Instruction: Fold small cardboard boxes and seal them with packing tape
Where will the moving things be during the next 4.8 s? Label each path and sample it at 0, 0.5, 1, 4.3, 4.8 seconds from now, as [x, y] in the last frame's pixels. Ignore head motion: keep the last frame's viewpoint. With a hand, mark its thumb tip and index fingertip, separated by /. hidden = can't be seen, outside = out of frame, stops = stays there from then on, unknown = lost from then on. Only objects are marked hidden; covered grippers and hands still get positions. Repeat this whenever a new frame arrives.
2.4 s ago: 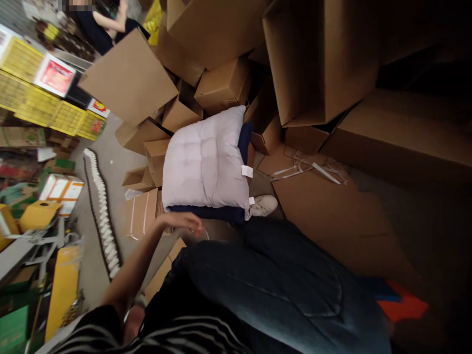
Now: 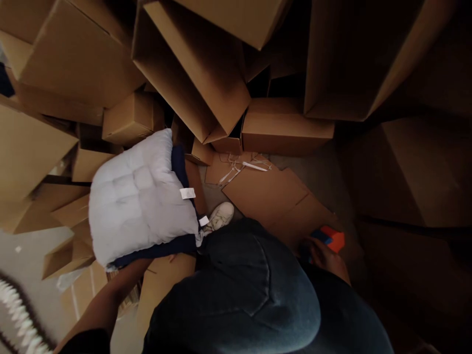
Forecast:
orange and blue tape dispenser: [330, 239] [330, 239] [330, 239] [330, 239] [321, 269]
right hand: [309, 244]/[304, 237] [300, 242]/[295, 236] [288, 249]/[295, 237] [292, 262]/[301, 249] [290, 271]/[301, 258]

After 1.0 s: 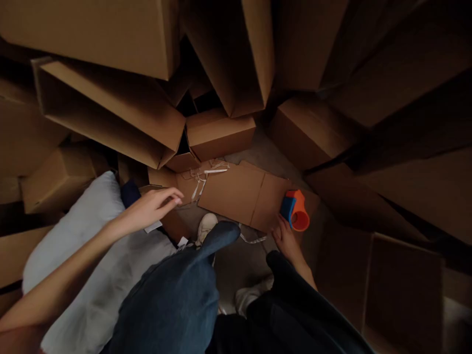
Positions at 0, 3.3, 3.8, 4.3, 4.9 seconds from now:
orange and blue tape dispenser: [295, 210] [295, 210] [298, 228] [305, 234] [316, 243]
left hand: [180, 198]/[184, 199] [209, 191]/[206, 187] unknown
right hand: [272, 228]/[273, 215] [282, 238]/[282, 223] [284, 246]/[286, 230] [283, 248]/[289, 230] [268, 238]/[274, 226]

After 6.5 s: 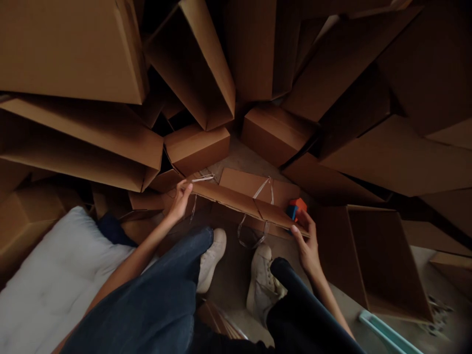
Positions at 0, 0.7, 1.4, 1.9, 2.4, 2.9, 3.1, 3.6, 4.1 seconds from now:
small brown cardboard box: [242, 205] [250, 213] [248, 215] [247, 212] [247, 210] [245, 213] [245, 213] [246, 213] [257, 218]
left hand: [189, 184]/[188, 182] [199, 194]/[197, 187] [201, 197]/[197, 183] [187, 205]/[173, 177] [195, 199]/[184, 179] [198, 195]/[189, 183] [198, 195]/[189, 181] [199, 197]/[187, 177] [209, 218]/[200, 182]
right hand: [292, 226]/[299, 211] [303, 228]/[303, 220] [301, 235]/[310, 220] [305, 257]/[336, 235] [304, 240]/[315, 222] [294, 228]/[293, 217] [294, 226]/[293, 216] [296, 223]/[295, 214] [320, 223]/[308, 210]

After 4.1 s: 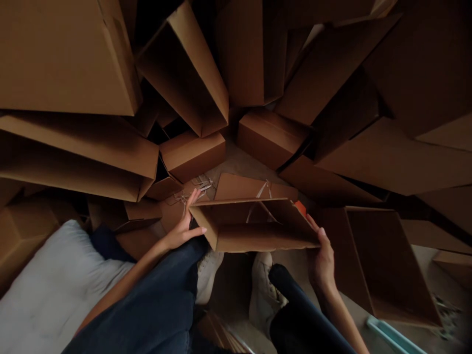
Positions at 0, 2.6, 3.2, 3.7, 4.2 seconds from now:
small brown cardboard box: [254, 224] [246, 215] [245, 214] [243, 214] [239, 215]
left hand: [206, 227]/[195, 189] [212, 216]/[205, 190] [216, 210]/[202, 188] unknown
right hand: [318, 227]/[306, 214] [288, 223]/[284, 209] [265, 221]/[277, 205] [268, 216]/[280, 208] [263, 225]/[279, 201]

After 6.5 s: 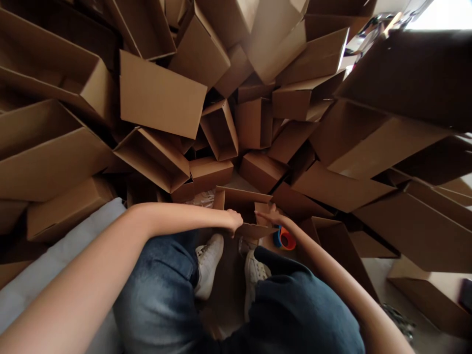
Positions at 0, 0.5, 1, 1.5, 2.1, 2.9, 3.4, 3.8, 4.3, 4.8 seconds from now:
left hand: [229, 237]/[235, 228] [225, 229]/[230, 219] [223, 233]/[226, 225] [219, 226]/[225, 221] [218, 224]/[225, 221] [229, 225]/[224, 218] [230, 214]/[228, 213] [231, 215]/[228, 214] [228, 210]/[226, 209] [229, 211]/[225, 205]

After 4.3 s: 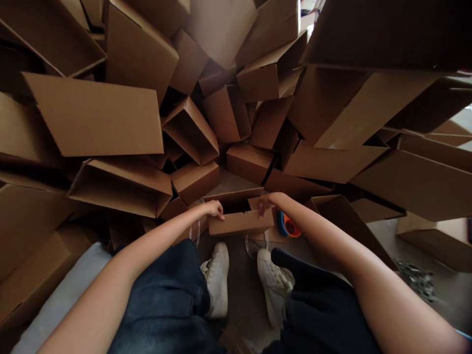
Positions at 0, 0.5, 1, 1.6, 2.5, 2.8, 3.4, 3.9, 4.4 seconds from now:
left hand: [222, 220]/[220, 218] [223, 220]/[218, 214] [232, 223]/[239, 192] [231, 237]/[238, 198] [231, 233]/[237, 212] [229, 233]/[236, 213] [232, 220]/[231, 217] [230, 216]/[228, 213] [230, 214]/[230, 213]
right hand: [261, 224]/[261, 215] [260, 220]/[260, 202] [259, 216]/[266, 183] [259, 217]/[258, 180] [260, 217]/[253, 199] [259, 217]/[252, 199] [253, 214]/[241, 206] [251, 207]/[245, 207] [248, 206]/[245, 207]

